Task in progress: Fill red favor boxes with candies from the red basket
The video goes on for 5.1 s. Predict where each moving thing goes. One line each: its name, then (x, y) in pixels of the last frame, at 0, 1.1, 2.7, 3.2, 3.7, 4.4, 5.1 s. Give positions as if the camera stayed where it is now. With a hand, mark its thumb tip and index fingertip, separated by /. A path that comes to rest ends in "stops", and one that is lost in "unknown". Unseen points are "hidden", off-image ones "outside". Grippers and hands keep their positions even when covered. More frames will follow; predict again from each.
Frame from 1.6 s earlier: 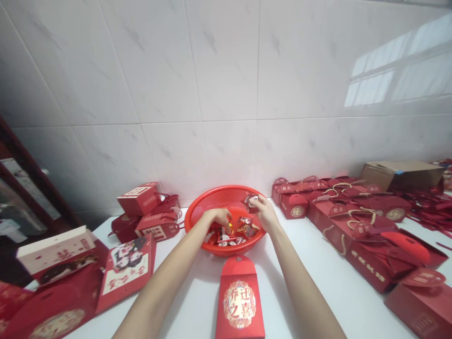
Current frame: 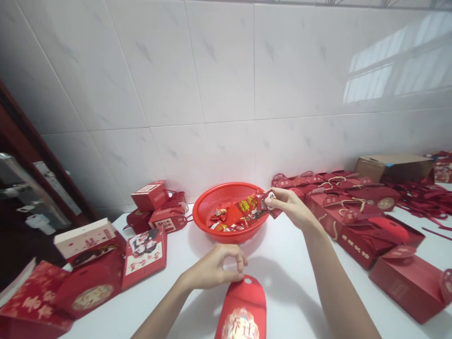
red favor box with round gold emblem: (242, 315) (251, 273) (249, 279) (248, 279) (247, 279) (249, 285) (251, 279)
handful of red and gold wrapped candies: (254, 206) (235, 230) (246, 261) (245, 260) (244, 259) (245, 260) (247, 262)
left hand: (246, 281)/(242, 276) (244, 274)/(246, 282) (241, 307)/(248, 237) unknown
right hand: (264, 200)/(263, 202) (242, 216)/(244, 219) (251, 252)/(239, 255) unknown

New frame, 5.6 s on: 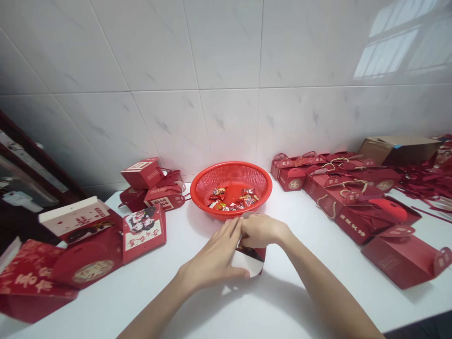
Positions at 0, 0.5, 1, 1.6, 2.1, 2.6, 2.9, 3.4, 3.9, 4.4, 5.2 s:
red favor box with round gold emblem: (251, 255) (256, 259) (256, 251) (262, 247) (268, 251) (262, 252) (262, 253) (270, 245) (273, 247) (402, 262) (425, 240)
left hand: (250, 274)/(253, 225) (251, 283)/(251, 221) (255, 279)/(251, 221) (260, 276)/(262, 224) (262, 277)/(280, 246) (256, 241)/(256, 226) (255, 237)/(255, 234) (266, 258)/(261, 231) (264, 269)/(263, 235) (258, 255)/(261, 240) (260, 253)/(262, 245)
right hand: (247, 242)/(248, 245) (261, 254)/(257, 258) (262, 257)/(258, 249) (256, 248)/(261, 207) (270, 231)/(267, 218) (269, 233)/(261, 234) (259, 254)/(258, 232) (277, 250)/(274, 229) (261, 255)/(265, 233) (400, 265)/(408, 249) (424, 237)/(427, 228)

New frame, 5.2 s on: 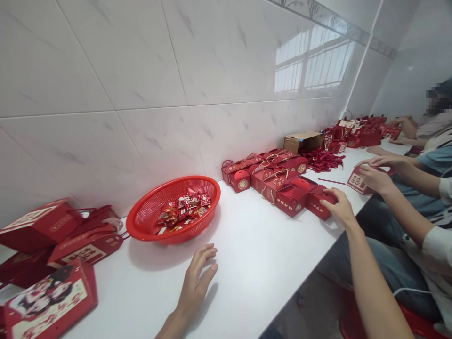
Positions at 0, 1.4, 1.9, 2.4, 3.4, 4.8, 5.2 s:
red favor box with round gold emblem: (321, 202) hidden (304, 205) stops
red floral favor box with white flap: outside outside outside (20, 294) (194, 261) (197, 265) (197, 265)
left hand: (215, 263)/(218, 254) outside unknown
right hand: (321, 199)/(322, 193) (217, 278)/(217, 287) (218, 273)/(219, 285) (218, 273)/(211, 268) (217, 276)/(209, 244) (225, 249)/(217, 231) (227, 238)/(218, 230)

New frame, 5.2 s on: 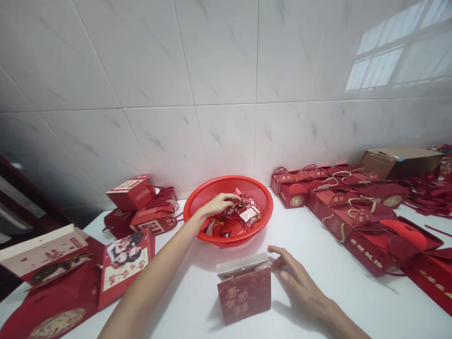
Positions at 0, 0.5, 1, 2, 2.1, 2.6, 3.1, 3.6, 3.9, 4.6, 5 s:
left hand: (234, 204)/(240, 204) (228, 206)/(240, 205) (228, 209)/(242, 207) (234, 211)/(236, 211) (236, 214)/(236, 210) (228, 203)/(233, 205) (234, 208)/(243, 208) (233, 211)/(239, 213) (243, 191)/(245, 191) (238, 195)/(241, 189) (219, 218)/(226, 208)
right hand: (284, 273)/(267, 250) (283, 270)/(267, 250) (283, 261)/(269, 249) (248, 192)/(253, 193) (249, 192)/(254, 194) (253, 189)/(256, 191) stops

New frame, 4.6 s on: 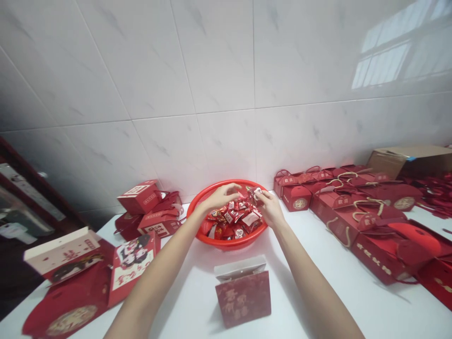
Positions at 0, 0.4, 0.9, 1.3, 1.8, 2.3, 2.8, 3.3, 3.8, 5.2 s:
handful of red and white wrapped candies: (254, 195) (253, 195) (250, 197) (249, 198) (247, 199) (243, 203) (244, 202) (244, 201) (247, 200) (245, 255)
left hand: (239, 198)/(242, 193) (221, 222)/(228, 211) (231, 200)/(233, 199) (231, 191)/(233, 196) (236, 190)/(234, 198) (242, 194)/(240, 201) (241, 209)/(240, 207) (244, 205)/(241, 201) (234, 204)/(235, 206) (239, 295)/(244, 247)
right hand: (253, 191)/(253, 192) (252, 192)/(254, 194) (251, 195)/(254, 190) (248, 197)/(250, 192) (247, 199)/(248, 196) (243, 204)/(245, 201) (246, 202)/(249, 199) (247, 199)/(250, 198) (254, 193)/(257, 194) (246, 253)/(242, 260)

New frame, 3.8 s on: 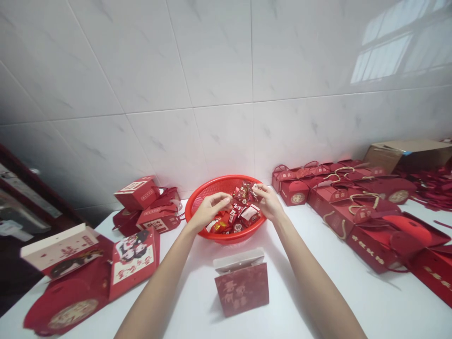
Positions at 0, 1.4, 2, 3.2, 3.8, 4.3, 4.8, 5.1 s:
red floral favor box with white flap: (242, 284) (248, 279) (250, 282) (252, 287) (248, 283) stops
handful of red and white wrapped candies: (245, 195) (244, 247) (244, 270) (249, 291) hidden hidden hidden hidden
left hand: (233, 198)/(233, 201) (238, 286)/(243, 240) (242, 303)/(250, 250) (243, 329)/(252, 269) (234, 268)/(248, 251) (242, 208)/(247, 205) unknown
right hand: (252, 188)/(255, 188) (245, 246)/(240, 252) (246, 262)/(237, 272) (259, 273)/(251, 257) (267, 251)/(266, 259) (265, 254)/(262, 250) (270, 244)/(262, 232) (272, 240)/(264, 228)

